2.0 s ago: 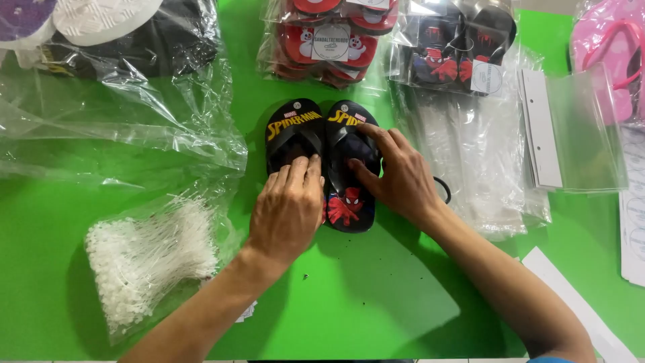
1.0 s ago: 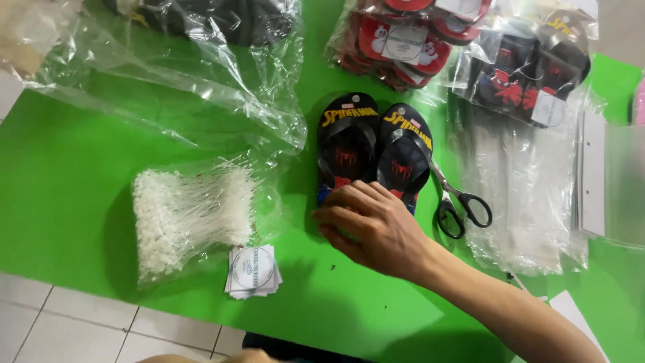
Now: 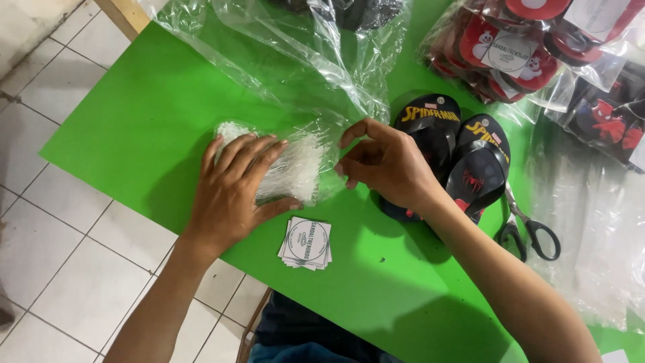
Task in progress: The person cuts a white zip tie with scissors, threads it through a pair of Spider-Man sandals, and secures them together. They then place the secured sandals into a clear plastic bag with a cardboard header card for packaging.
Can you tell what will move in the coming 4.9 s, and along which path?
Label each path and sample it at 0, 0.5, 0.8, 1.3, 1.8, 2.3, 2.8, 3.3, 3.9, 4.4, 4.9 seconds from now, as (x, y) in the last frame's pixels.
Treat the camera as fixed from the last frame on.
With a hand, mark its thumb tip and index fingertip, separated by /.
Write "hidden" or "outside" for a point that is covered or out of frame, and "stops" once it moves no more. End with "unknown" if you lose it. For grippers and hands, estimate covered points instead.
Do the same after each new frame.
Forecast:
white zip tie: hidden hidden hidden hidden hidden hidden hidden (415, 153) (498, 195) (488, 185) (474, 209)
clear bag of white zip ties: (277, 166) (277, 164) (276, 163) (273, 163) (279, 167) (277, 167) (276, 164) (267, 159) stops
left hand: (296, 208)/(282, 145) (287, 188)/(285, 147) (279, 180)/(286, 154) (271, 170)/(283, 147) (299, 207)/(279, 141) (289, 190)/(276, 138) (291, 195)/(273, 133) (284, 192)/(264, 129) (497, 187)/(500, 169) (496, 188)/(489, 188) (477, 184)/(465, 191)
right hand: (337, 169)/(343, 151) (338, 173)/(333, 149) (335, 166)/(332, 140) (351, 167)/(355, 171) (375, 155)/(371, 147) (336, 165)/(343, 150) (355, 156)/(355, 151) (452, 153)/(454, 146) (527, 208)/(521, 206) (523, 243)/(528, 227) (516, 254)/(529, 226)

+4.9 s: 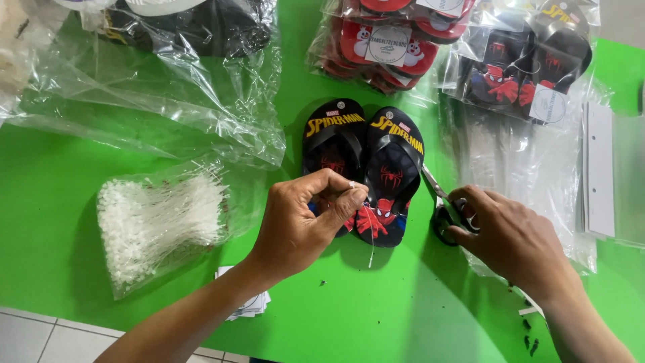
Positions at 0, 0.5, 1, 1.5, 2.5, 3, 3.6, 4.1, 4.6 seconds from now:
white zip tie: (369, 220) (371, 207) (376, 217) (380, 214) (365, 206) stops
black-handled scissors: (441, 202) (463, 194) (416, 211) (416, 203) (405, 211) (399, 224) (398, 227) stops
left hand: (362, 195)/(359, 201) (366, 204)/(362, 211) (384, 229)/(373, 237) (384, 227)/(378, 224) (358, 207)/(362, 205) (363, 212)/(365, 205) (363, 211)/(363, 203) stops
right hand: (452, 235)/(458, 203) (486, 224)/(466, 181) (386, 230)/(398, 189) (382, 218)/(399, 187) (391, 244)/(408, 194) (391, 248)/(405, 212) (393, 243)/(405, 212) (388, 252)/(403, 214) (389, 244)/(402, 216)

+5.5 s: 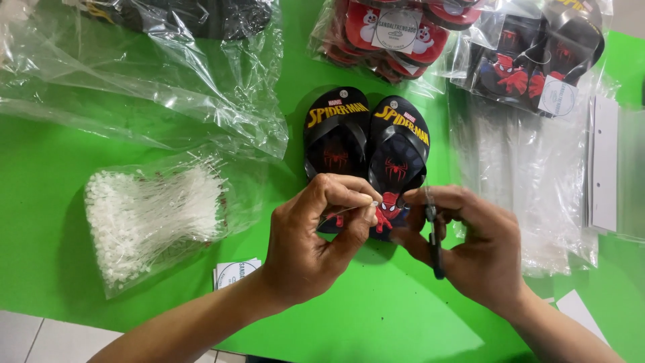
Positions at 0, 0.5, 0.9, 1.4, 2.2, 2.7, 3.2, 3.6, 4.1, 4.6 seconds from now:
white zip tie: (363, 207) (366, 216) (381, 224) (386, 221) (369, 210) (366, 210) (362, 209) (339, 205) (346, 207) (345, 206)
black-handled scissors: (432, 224) (428, 225) (420, 235) (416, 219) (406, 213) (407, 214) (407, 212) (405, 210) (404, 217) (403, 219)
left hand: (370, 211)/(365, 208) (384, 223)/(384, 216) (385, 217)/(388, 212) (383, 211)/(381, 210) (375, 211)/(374, 209) (373, 210)/(369, 216) (364, 207)/(373, 208) (367, 213)/(368, 202) (372, 215)/(368, 202) (367, 215)/(366, 207)
right hand: (391, 239)/(409, 199) (390, 220)/(407, 196) (396, 219)/(405, 202) (435, 218)/(411, 184) (389, 221)/(401, 189) (409, 229)/(405, 189) (406, 216)/(409, 186) (392, 214)/(403, 190) (376, 225)/(404, 197) (379, 225)/(402, 202)

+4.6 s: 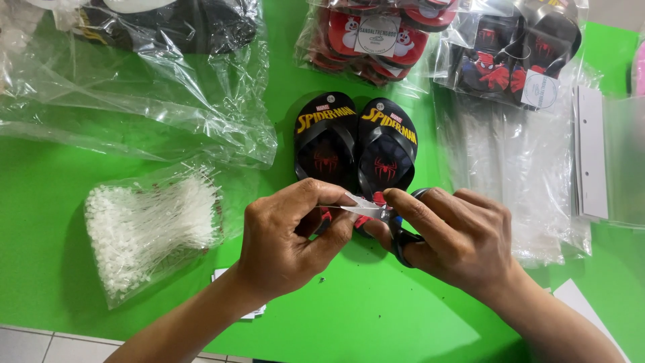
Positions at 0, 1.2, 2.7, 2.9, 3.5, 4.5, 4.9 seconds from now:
white zip tie: (331, 206) (326, 199) (328, 227) (329, 227) (326, 213) (320, 204) (321, 208)
black-handled scissors: (389, 216) (389, 222) (373, 230) (373, 230) (381, 225) (388, 229) (388, 231)
left hand: (352, 213)/(351, 206) (352, 218)/(352, 211) (352, 223)/(338, 227) (349, 218)/(338, 227) (350, 215)/(352, 211) (355, 232)/(359, 215) (354, 233)/(357, 224)
right hand: (367, 223)/(387, 199) (369, 236)/(390, 208) (350, 249)/(378, 215) (350, 247)/(379, 215) (350, 249)/(380, 208) (368, 250)/(393, 210) (369, 247)/(394, 216)

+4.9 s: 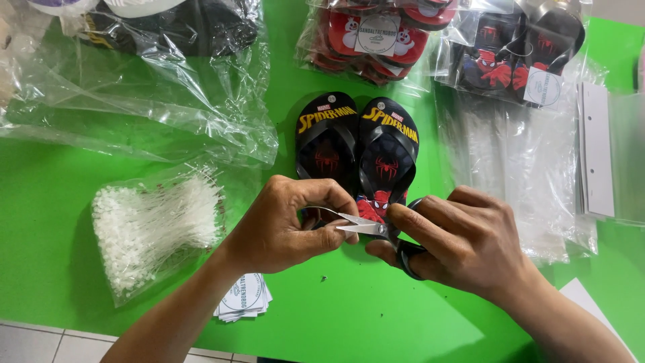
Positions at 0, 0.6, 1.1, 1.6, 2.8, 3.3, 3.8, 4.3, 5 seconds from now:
white zip tie: (321, 208) (324, 211) (325, 207) (347, 201) (382, 225) (369, 230) (379, 242) stops
black-handled scissors: (387, 230) (388, 232) (387, 223) (416, 225) (425, 221) (402, 208) (392, 217) stops
left hand: (352, 232)/(356, 224) (355, 235)/(358, 223) (355, 225)/(359, 218) (370, 221)/(372, 220) (379, 224)/(381, 225) (363, 214)/(367, 218) (360, 221)/(357, 216) stops
right hand: (368, 246)/(393, 215) (367, 255)/(391, 214) (370, 241)/(391, 211) (374, 232)/(384, 201) (381, 218)/(390, 194) (383, 230)/(390, 176) (374, 228)/(383, 189) (369, 226)/(381, 192) (368, 227)/(380, 193)

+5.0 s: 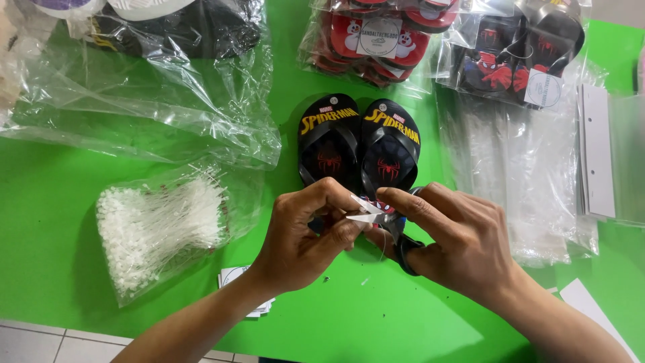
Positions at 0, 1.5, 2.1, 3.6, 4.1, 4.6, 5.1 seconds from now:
white zip tie: (382, 247) (329, 201) (350, 168) (329, 148) (328, 149) (381, 159) (383, 165)
black-handled scissors: (389, 220) (431, 219) (425, 226) (400, 215) (399, 214) (401, 214) (401, 219)
left hand: (360, 221)/(357, 220) (365, 209)/(378, 216) (377, 219)/(380, 214) (356, 208)/(360, 209) (361, 215)/(364, 205) (361, 214)/(368, 208) (359, 213)/(366, 212)
right hand: (370, 228)/(382, 193) (389, 219)/(390, 192) (380, 230)/(394, 197) (410, 210)/(398, 190) (417, 207)/(398, 189) (397, 213)/(398, 190) (387, 226)/(395, 197)

